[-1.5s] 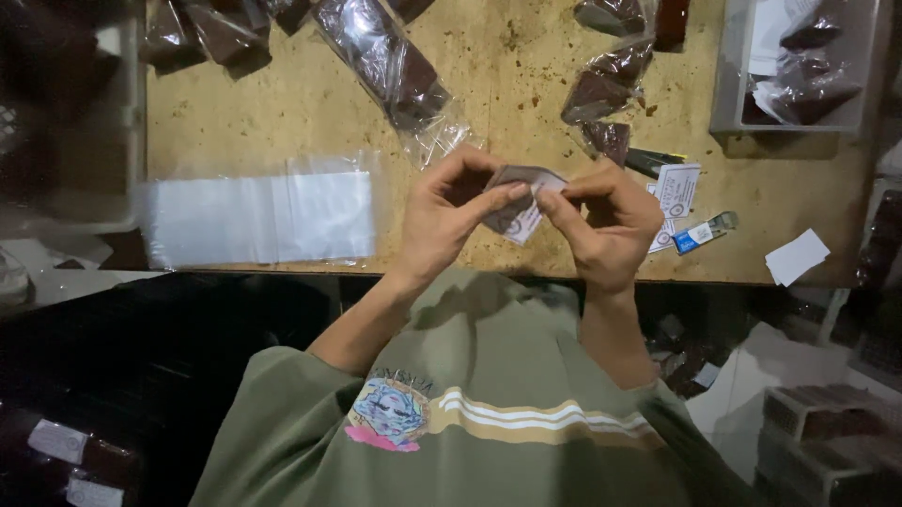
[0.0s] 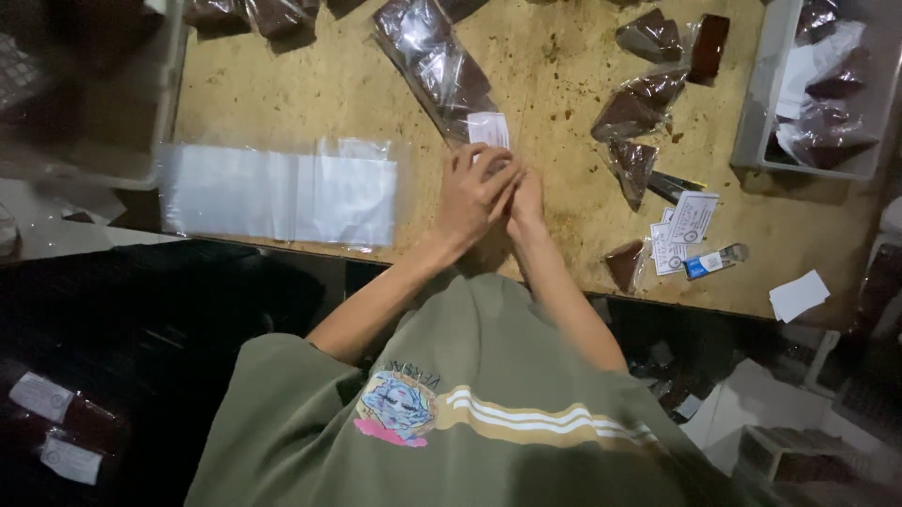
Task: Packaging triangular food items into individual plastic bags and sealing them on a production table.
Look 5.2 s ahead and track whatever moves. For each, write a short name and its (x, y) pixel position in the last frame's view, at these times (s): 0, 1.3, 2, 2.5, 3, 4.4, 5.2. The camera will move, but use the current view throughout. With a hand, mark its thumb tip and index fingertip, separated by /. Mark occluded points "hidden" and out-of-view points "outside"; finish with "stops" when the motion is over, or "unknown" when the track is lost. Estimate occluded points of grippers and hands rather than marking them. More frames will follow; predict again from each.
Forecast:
white printed paper label: (488, 132) (472, 102) (461, 70) (447, 50) stops
filled clear bag of brown wedges: (440, 70) (445, 67) (447, 57) (436, 41) (438, 49) stops
wrapped brown wedge: (631, 169) (631, 169) (631, 169) (631, 169) (631, 169) (667, 142) (653, 154)
wrapped brown wedge: hidden hidden hidden hidden hidden (524, 98) (571, 87)
left hand: (519, 180)/(519, 168) (519, 145)/(507, 142) (514, 137)/(490, 104) (510, 106)/(491, 102) outside (534, 137)/(539, 118) (612, 121)/(619, 99)
right hand: (508, 154)/(497, 163) (511, 115)/(489, 120) (499, 110)/(492, 125) (501, 123)/(492, 133) (556, 149)/(549, 143) (686, 128)/(690, 103) (652, 159)/(678, 133)

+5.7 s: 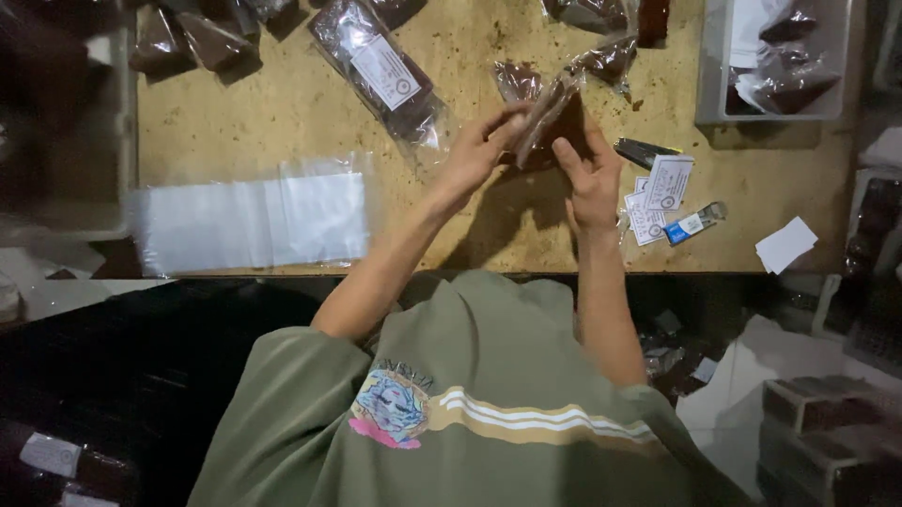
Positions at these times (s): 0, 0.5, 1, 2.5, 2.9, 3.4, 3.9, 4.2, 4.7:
white printed paper label: (385, 72) (385, 72) (385, 72) (377, 75) (380, 74) (383, 102) (444, 198) hidden hidden
filled clear bag of brown wedges: (378, 70) (378, 70) (379, 80) (379, 81) (385, 88) (392, 116) (475, 158) (491, 157) (496, 159)
wrapped brown wedge: (561, 124) (530, 198) (508, 194) (433, 157) (424, 143) hidden hidden hidden hidden
wrapped brown wedge: (536, 124) (517, 190) (500, 185) (427, 153) (418, 138) hidden hidden hidden hidden
left hand: (525, 125)/(535, 109) (518, 226)/(516, 149) (460, 190)/(446, 141) (439, 198)/(437, 201) (449, 198)/(448, 193) (470, 221)/(468, 212) (474, 167)/(472, 109) (496, 169)/(497, 146) (494, 169)/(497, 133)
right hand: (562, 136)/(577, 99) (521, 220)/(512, 177) (505, 204)/(511, 184) (444, 167)/(449, 151) (439, 152)/(434, 139) (455, 134)/(448, 112) (577, 131)/(609, 74) (539, 120)/(525, 128) (557, 157)/(545, 132)

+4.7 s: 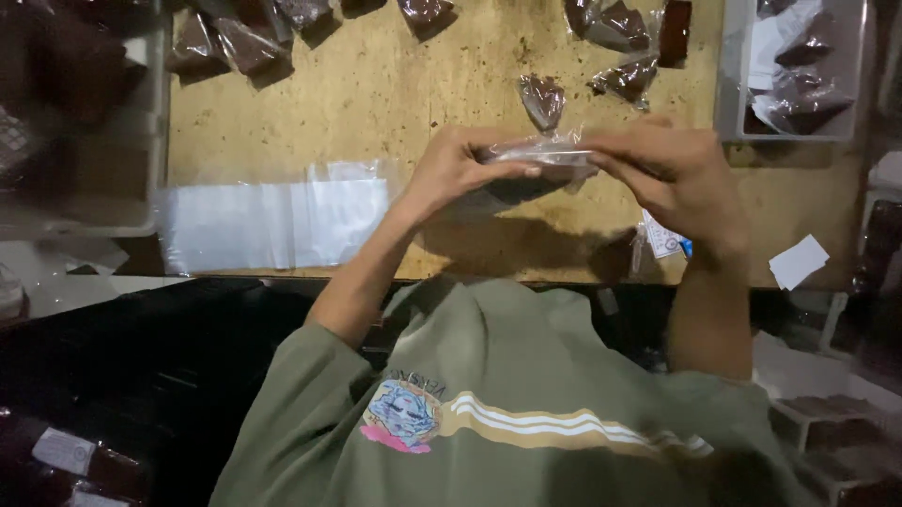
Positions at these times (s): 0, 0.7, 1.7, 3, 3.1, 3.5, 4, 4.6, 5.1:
filled clear bag of brown wedges: (524, 166) (538, 125) (501, 140) (510, 139) (514, 140) (522, 133) (517, 134) (526, 135) (539, 138)
metal stapler with yellow tips: (659, 165) (659, 165) (659, 165) (654, 154) (663, 122) (607, 121) (606, 132) (650, 130) (641, 149)
left hand: (526, 175)/(530, 140) (546, 116)/(544, 110) (506, 171)/(493, 156) (502, 130)/(499, 120) (511, 137)/(507, 128) (547, 154)/(541, 142) (554, 165)/(553, 150) (543, 143)/(542, 127) (555, 126)/(549, 116)
right hand: (592, 164)/(582, 140) (539, 14)/outside (519, 150)/(511, 163) (653, 170)/(665, 146) (648, 143)/(661, 129) (612, 99)/(598, 112) (623, 93)/(599, 121) (726, 96)/(674, 110) (613, 140)/(641, 122)

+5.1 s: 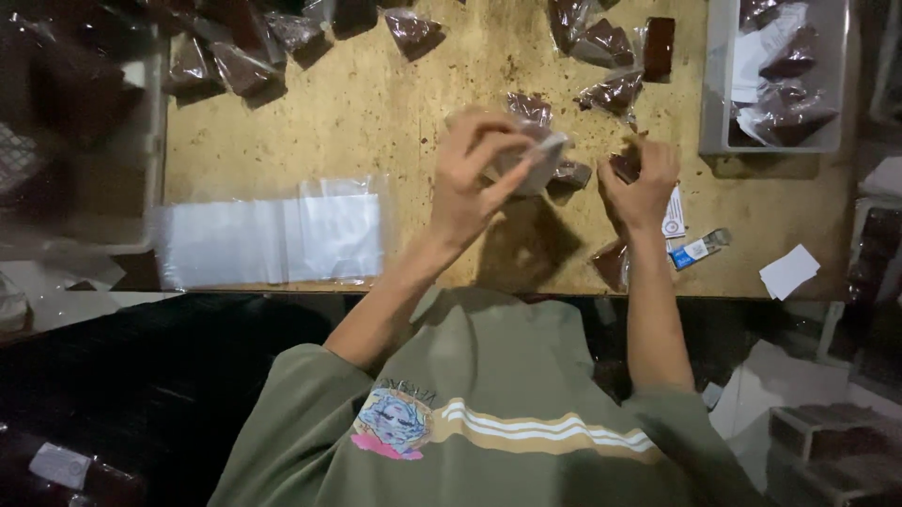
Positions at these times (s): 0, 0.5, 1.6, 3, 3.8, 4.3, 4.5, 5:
filled clear bag of brown wedges: (519, 158) (734, 255) hidden hidden hidden hidden hidden hidden
clear plastic bag: hidden hidden (321, 174) (350, 124) (350, 124) (350, 124) (362, 130) (363, 125)
wrapped brown wedge: (530, 108) (530, 108) (530, 108) (533, 120) (487, 131) (518, 123) (520, 141) (518, 138)
wrapped brown wedge: (413, 32) (413, 32) (413, 32) (431, 58) (470, 119) (507, 120) (513, 138) (512, 132)
left hand: (534, 147)/(527, 136) (580, 190)/(608, 171) (282, 176)/(282, 194) (445, 89)/(413, 43) (472, 113)/(462, 106) (491, 191)/(477, 157) (473, 203)/(469, 174) (479, 199)/(477, 195)
right hand: (599, 155)/(625, 137) (612, 281)/(651, 242) (752, 279)/(749, 277) (553, 149)/(547, 135) (501, 145)/(493, 140) (513, 140)/(528, 98) (515, 156)/(527, 118) (529, 143)/(508, 119)

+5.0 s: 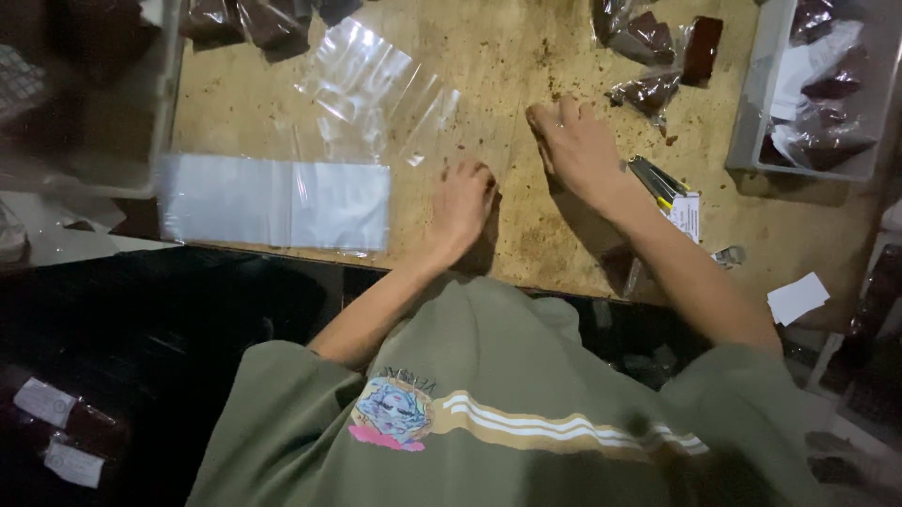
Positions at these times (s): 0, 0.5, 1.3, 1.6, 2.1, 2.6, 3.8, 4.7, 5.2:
clear plastic bag: (388, 96) (389, 100) (405, 93) (405, 104) (406, 96) (432, 93) stops
wrapped brown wedge: (544, 130) (564, 152) (534, 213) (516, 209) (493, 165) (468, 157) (505, 166) stops
wrapped brown wedge: (597, 174) (597, 174) (597, 174) (597, 174) (597, 174) (597, 174) (606, 174) (632, 176) (602, 130)
wrapped brown wedge: (538, 123) (556, 144) (528, 209) (509, 207) (489, 159) (464, 151) (498, 161) stops
left hand: (494, 188)/(493, 183) (491, 186)/(489, 173) (488, 172)/(487, 150) (484, 189)/(482, 177) (473, 193)/(462, 196) (480, 198)/(474, 201) (592, 50)/(595, 10) unknown
right hand: (554, 135)/(536, 109) (543, 171)/(549, 127) (525, 229)/(522, 200) (504, 216)/(491, 186) (500, 163)/(499, 138) (478, 170)/(480, 148) (596, 186)/(614, 159) (628, 173)/(650, 157) (603, 165)/(596, 120)

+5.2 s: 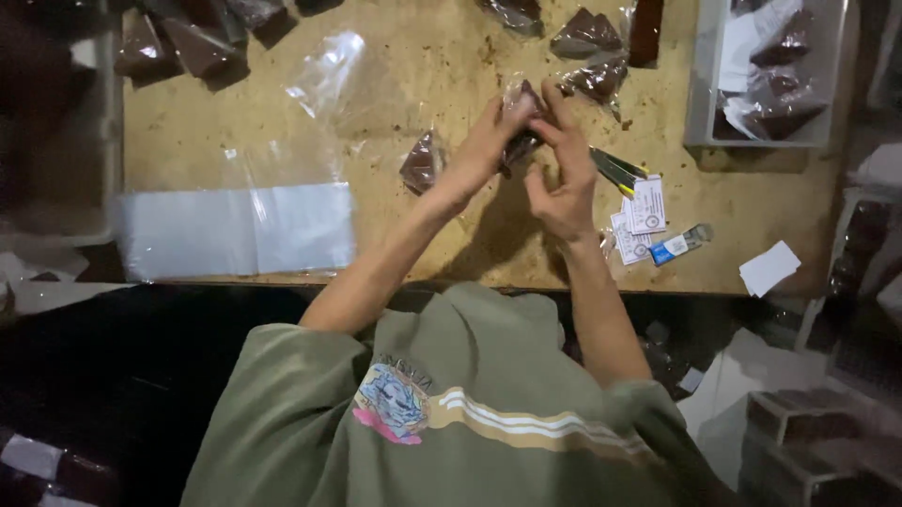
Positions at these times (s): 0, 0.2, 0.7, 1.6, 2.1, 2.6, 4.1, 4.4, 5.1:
clear plastic bag: (364, 106) (364, 106) (372, 116) (397, 130) (412, 103) (410, 110) (378, 109) (369, 118) (369, 118)
wrapped brown wedge: (423, 163) (423, 163) (417, 162) (413, 153) (413, 117) (418, 131) (382, 103) (368, 118) (368, 118)
wrapped brown wedge: (530, 130) (519, 133) (522, 198) (455, 171) (447, 136) hidden hidden (413, 153) hidden
wrapped brown wedge: (517, 110) (502, 116) (516, 194) (452, 164) (443, 129) hidden hidden (408, 148) hidden
wrapped brown wedge: (513, 13) (513, 13) (513, 13) (513, 13) (513, 13) (513, 13) (513, 13) (510, 1) (451, 53)
wrapped brown wedge: hidden hidden hidden hidden hidden hidden outside outside (409, 57)
left hand: (521, 99)/(526, 103) (509, 125)/(485, 82) (484, 196)/(438, 135) (450, 201)/(456, 127) (450, 146)/(458, 109) (441, 179)/(457, 154) (420, 114)/(387, 83) outside (390, 38)/(400, 22)
right hand: (543, 161)/(527, 118) (513, 161)/(545, 97) (521, 220)/(517, 170) (470, 170)/(469, 175) (456, 183)/(474, 207) (448, 197)/(422, 116) (467, 211)/(457, 201) (515, 24)/outside (431, 70)/(445, 12)

